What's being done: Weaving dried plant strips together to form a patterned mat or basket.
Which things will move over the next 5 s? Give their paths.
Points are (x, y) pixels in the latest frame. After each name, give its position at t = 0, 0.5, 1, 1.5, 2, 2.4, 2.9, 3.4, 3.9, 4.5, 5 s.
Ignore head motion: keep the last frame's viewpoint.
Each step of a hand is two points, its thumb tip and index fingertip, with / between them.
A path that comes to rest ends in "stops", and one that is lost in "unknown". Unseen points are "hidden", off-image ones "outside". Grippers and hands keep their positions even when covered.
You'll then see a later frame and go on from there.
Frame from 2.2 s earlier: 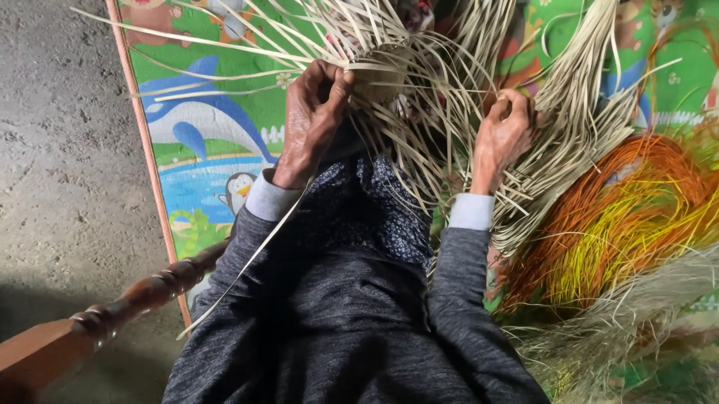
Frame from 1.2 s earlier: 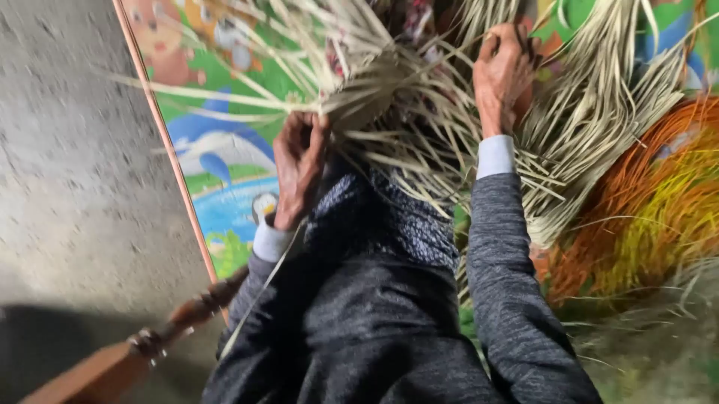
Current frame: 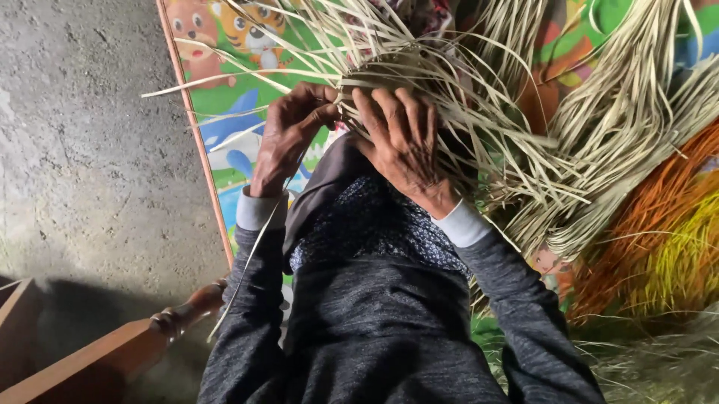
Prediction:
left hand: (342, 107)/(338, 101) (345, 96)/(334, 86) (340, 97)/(343, 92) (331, 105)/(335, 99) (342, 102)/(341, 95) (345, 101)/(344, 102) (345, 107)/(346, 94) (334, 96)/(345, 110) (333, 106)/(337, 101) (342, 107)/(348, 108) (345, 104)/(351, 105)
right hand: (343, 125)/(357, 89) (367, 121)/(368, 95) (372, 120)/(367, 93) (370, 110)/(369, 91) (367, 106)/(365, 93) (375, 106)/(372, 97) (311, 92)/(315, 93) (255, 246)/(222, 185) (317, 89)/(324, 86) (353, 90)/(345, 92) (370, 101)/(360, 101)

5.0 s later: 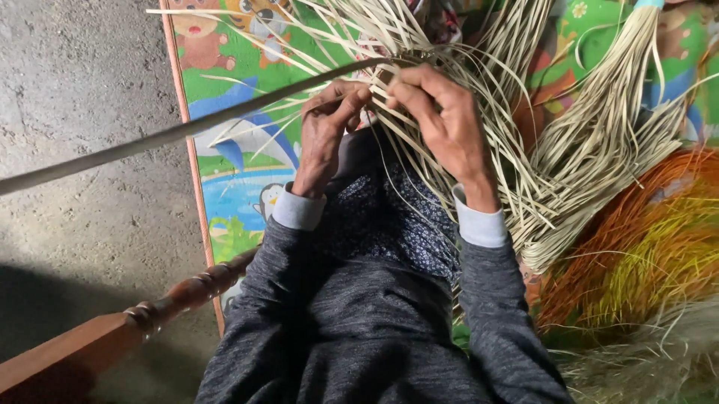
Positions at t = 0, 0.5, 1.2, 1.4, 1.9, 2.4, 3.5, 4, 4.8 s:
left hand: (364, 95)/(368, 97) (370, 89)/(372, 92) (367, 96)/(370, 94) (367, 94)/(369, 90) (370, 98)/(372, 90) (357, 131)/(336, 125) (338, 53)/(337, 55) (267, 32)/(259, 29) (371, 89)/(366, 75)
right hand: (394, 94)/(384, 93) (462, 105)/(465, 103) (495, 79)/(553, 47) (476, 86)/(500, 61) (379, 83)/(376, 70) (378, 78)/(379, 80) (371, 83)/(369, 82) (372, 79)/(373, 88) (382, 77)/(374, 50)

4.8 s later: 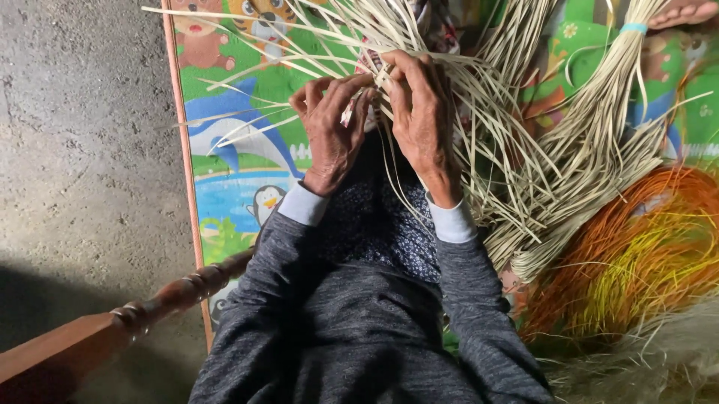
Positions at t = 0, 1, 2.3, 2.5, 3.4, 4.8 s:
partly woven straw basket with loose strip ends: (400, 72) (403, 69) (396, 63) (396, 63) (398, 61) (426, 74)
left hand: (377, 93)/(373, 78) (362, 128)/(360, 115) (371, 94)/(369, 93) (376, 94)/(371, 80) (373, 92)/(375, 84) (347, 108)/(371, 91)
right hand: (389, 81)/(384, 55) (396, 78)/(395, 74) (380, 68)/(370, 64) (377, 66)/(379, 61) (405, 50)/(407, 53) (305, 118)/(311, 135)

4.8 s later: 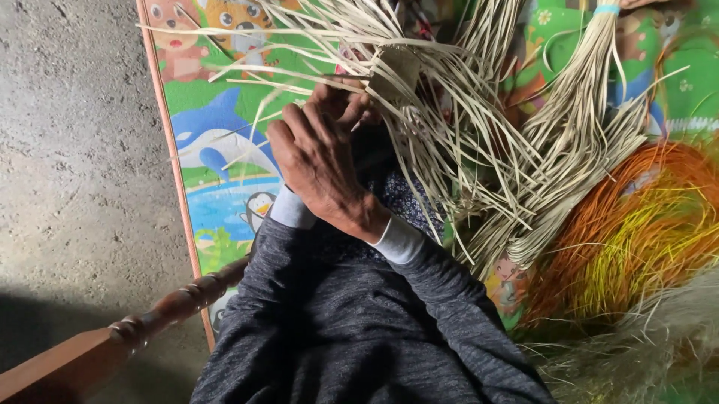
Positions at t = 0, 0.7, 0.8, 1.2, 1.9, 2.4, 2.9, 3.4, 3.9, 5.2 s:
partly woven straw basket with loose strip ends: (395, 70) (378, 67) (379, 68) (380, 68) (380, 69) (391, 68) (396, 63) (401, 65) stops
left hand: (322, 109)/(344, 90) (347, 85)/(343, 82) (349, 89)/(341, 82) (354, 92)/(345, 94) (353, 96)/(348, 98) (357, 86)/(357, 87) (359, 80)/(362, 83) (369, 82)/(370, 86) (368, 82)/(368, 88) (378, 84)/(377, 75)
right hand: (277, 123)/(284, 139) (363, 60)/(367, 61) (354, 59)/(361, 63) (340, 66)/(351, 69) (353, 52)/(363, 60) (386, 107)/(384, 104) (388, 102)/(389, 101) (388, 82)/(406, 94) (380, 95)/(386, 102) (389, 89)/(396, 94)

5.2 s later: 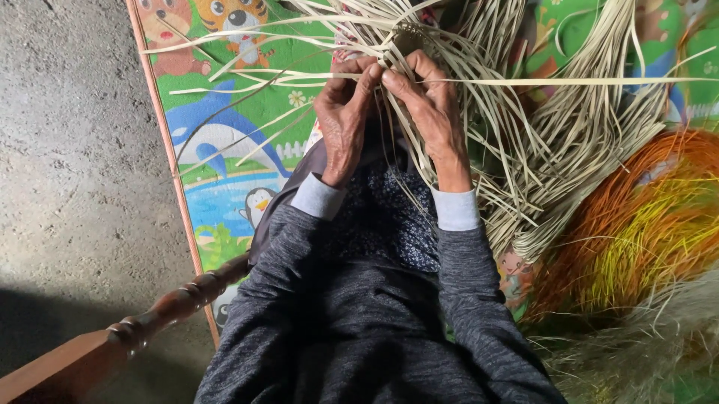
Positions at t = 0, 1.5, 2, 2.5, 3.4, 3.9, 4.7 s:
partly woven straw basket with loose strip ends: (402, 49) (412, 54) (420, 59) (421, 58) (438, 58) stops
left hand: (375, 74)/(373, 63) (381, 86)/(384, 79) (392, 85)/(392, 82) (390, 86)/(389, 88) (418, 92)/(413, 90) (418, 92)/(412, 96) (399, 87)/(397, 90)
right hand: (386, 78)/(393, 83) (424, 117)/(424, 105) (374, 120)/(373, 102) (419, 109)/(414, 105) (426, 86)/(427, 80) (420, 94)/(414, 83) (419, 61)/(421, 56)

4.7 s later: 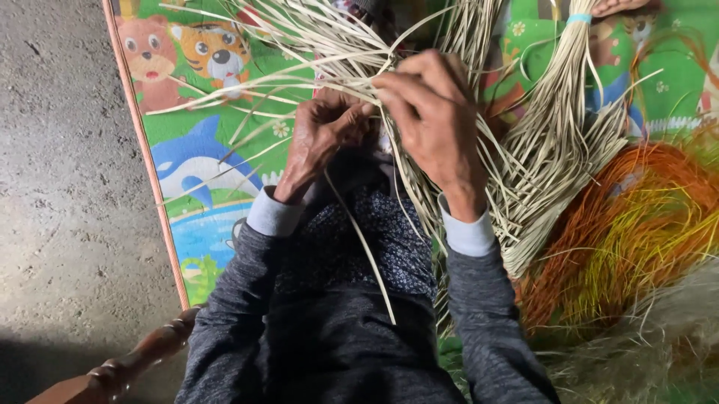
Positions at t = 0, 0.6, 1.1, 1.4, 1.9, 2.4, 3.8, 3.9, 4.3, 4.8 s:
partly woven straw basket with loose strip ends: (393, 81) (388, 78) (398, 71) (399, 69) (383, 75) (380, 74) (423, 51) (426, 50) (430, 44) (443, 49)
left hand: (367, 112)/(366, 114) (367, 104)/(371, 97) (381, 93)/(372, 88) (390, 93)/(386, 88) (355, 88)/(348, 94) (353, 140)/(333, 48) (368, 43)/outside (367, 56)/outside (369, 39)/(391, 23) (392, 51)/(398, 36)
right hand: (383, 88)/(384, 83) (387, 80)/(389, 82) (398, 110)/(398, 109) (396, 116)/(394, 105) (479, 107)/(510, 90) (381, 134)/(478, 53) (417, 105)/outside (420, 100)/outside (421, 101)/outside (431, 107)/outside

